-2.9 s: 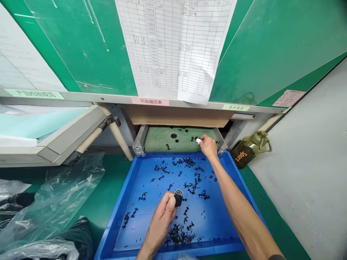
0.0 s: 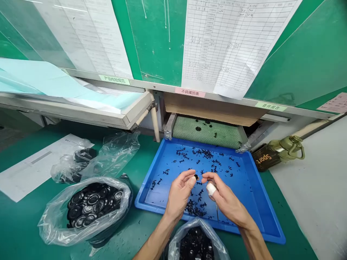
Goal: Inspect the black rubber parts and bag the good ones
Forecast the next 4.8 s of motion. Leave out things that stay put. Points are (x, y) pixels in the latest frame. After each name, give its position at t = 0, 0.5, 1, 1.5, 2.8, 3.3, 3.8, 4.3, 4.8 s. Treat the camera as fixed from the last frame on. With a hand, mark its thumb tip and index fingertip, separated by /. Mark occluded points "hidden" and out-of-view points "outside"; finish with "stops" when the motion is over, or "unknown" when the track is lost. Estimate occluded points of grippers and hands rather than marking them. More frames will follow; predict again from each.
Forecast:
thin metal trimming tool: (216, 206) (225, 209) (225, 208) (232, 207) (226, 182) (205, 135) hidden hidden hidden
small black rubber cap: (196, 177) (196, 185) (198, 186) (200, 188) hidden hidden hidden hidden hidden
large black rubber disc: (198, 129) (198, 129) (198, 129) (198, 129) (198, 129) (198, 130) (192, 170) (192, 174) (159, 188)
left hand: (195, 177)/(195, 172) (194, 184)/(196, 181) (195, 185)/(200, 184) (203, 190)/(202, 185) outside (188, 206)/(199, 210) (192, 170)/(196, 168) (193, 173)/(194, 171) (156, 190)/(160, 187)
right hand: (209, 185)/(200, 175) (214, 199)/(200, 189) (210, 197)/(198, 187) (213, 199)/(201, 189) (217, 173)/(210, 169) (200, 133)/(197, 131) (200, 172)/(192, 170) (198, 175)/(191, 176) (206, 182)/(204, 183)

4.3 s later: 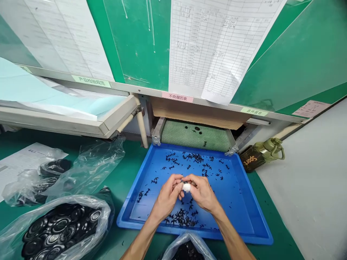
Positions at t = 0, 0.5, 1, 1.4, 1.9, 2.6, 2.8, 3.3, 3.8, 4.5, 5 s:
thin metal trimming tool: hidden hidden hidden hidden (223, 193) (240, 212) (239, 215) (238, 226) (240, 229) (209, 198) (197, 136)
large black rubber disc: (183, 183) (138, 208) hidden hidden hidden hidden hidden hidden hidden hidden hidden
small black rubber cap: (201, 133) (201, 133) (201, 133) (201, 133) (207, 143) (213, 189) (211, 190) (207, 195) (204, 198) (189, 188) (170, 185)
left hand: (183, 183)/(184, 181) (141, 208)/(146, 203) (73, 220)/(83, 209) (196, 138)/(198, 135) (209, 143)/(208, 140) (212, 187)/(211, 183) (209, 189)/(206, 183) (207, 198)/(205, 190) (204, 202)/(202, 193) (190, 189)/(188, 184) (173, 186)/(171, 182)
right hand: (189, 184)/(182, 186) (197, 190)/(196, 191) (206, 204)/(200, 201) (209, 203)/(201, 195) (220, 189)/(212, 179) (227, 204)/(216, 191) (226, 206)/(213, 191) (223, 215)/(211, 197) (218, 212)/(208, 197) (207, 192)/(198, 185) (188, 127)/(188, 131)

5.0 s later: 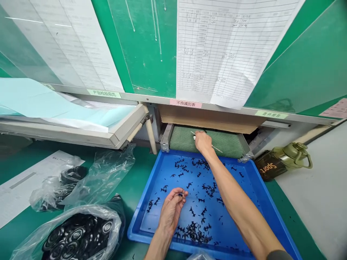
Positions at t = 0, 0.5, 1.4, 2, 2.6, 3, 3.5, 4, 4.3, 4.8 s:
thin metal trimming tool: (207, 142) (213, 205) (247, 257) outside outside (230, 255) (227, 231) (229, 237) (229, 235) (230, 196)
small black rubber cap: (195, 136) (195, 192) (198, 215) (196, 215) (200, 215) (199, 206) (201, 205) (205, 213) (204, 210) hidden
left hand: (184, 196)/(181, 192) (194, 194)/(196, 192) (198, 228)/(199, 215) (196, 225)/(196, 214) (201, 232)/(201, 220) (201, 216)/(199, 208) (204, 209)/(203, 204) (208, 217)/(206, 211) (206, 214)/(205, 209) unknown
right hand: (197, 132)/(198, 137) (203, 198)/(188, 195) (230, 250)/(210, 226) (225, 252)/(208, 227) (226, 245)/(209, 227) (213, 230)/(200, 219) (216, 216)/(208, 216) (218, 224)/(208, 223) (218, 225)/(207, 219) (224, 188)/(216, 186)

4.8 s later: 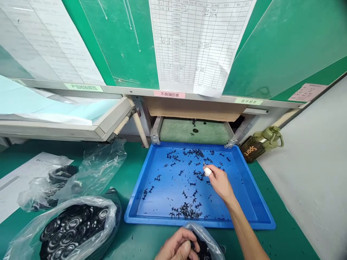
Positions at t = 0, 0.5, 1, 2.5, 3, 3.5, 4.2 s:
thin metal trimming tool: (215, 176) (218, 173) (222, 169) hidden hidden hidden (220, 236)
large black rubber disc: (195, 131) (195, 129) (209, 162) outside hidden hidden hidden
small black rubber cap: hidden hidden hidden hidden hidden (197, 131) (187, 217)
right hand: (209, 170)/(203, 170) (201, 133)/(194, 128) (212, 163)/(206, 156) (200, 207)/(195, 201) (212, 148)/(208, 146) (200, 135)/(197, 133) (213, 228)/(202, 205)

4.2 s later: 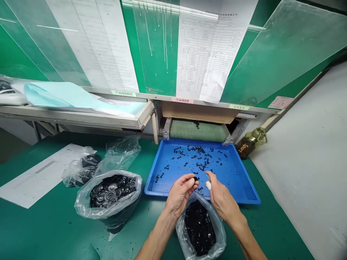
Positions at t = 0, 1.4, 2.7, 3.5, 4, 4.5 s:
thin metal trimming tool: (216, 191) (220, 197) (207, 188) (221, 198) (225, 203) (223, 198)
left hand: (194, 179)/(193, 176) (193, 186)/(191, 181) (195, 179)/(193, 177) (167, 183)/(164, 180) (72, 211)/(77, 199) (199, 240)/(203, 221)
right hand: (212, 187)/(204, 175) (210, 195)/(198, 186) (205, 185)/(197, 178) (212, 191)/(206, 185) (212, 189)/(209, 184) (212, 187)/(209, 183)

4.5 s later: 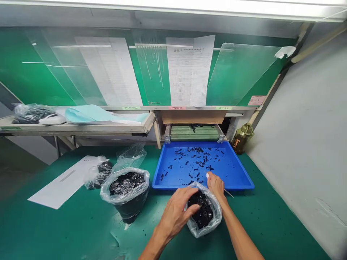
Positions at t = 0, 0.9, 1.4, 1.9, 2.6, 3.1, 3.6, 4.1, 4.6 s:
thin metal trimming tool: (220, 185) (213, 181) (211, 182) (215, 179) (222, 174) (222, 180) (222, 178) (213, 175) (206, 170)
small black rubber cap: hidden hidden hidden (193, 127) (203, 155) (198, 167) (196, 169) (198, 163) (198, 160)
left hand: (194, 202)/(197, 190) (198, 132)/(197, 131) (196, 137)/(197, 136) (194, 129)/(194, 131) (202, 155)/(201, 154) (199, 170)/(198, 165) (198, 171)/(198, 167) (199, 163)/(198, 162) (198, 161)/(196, 160)

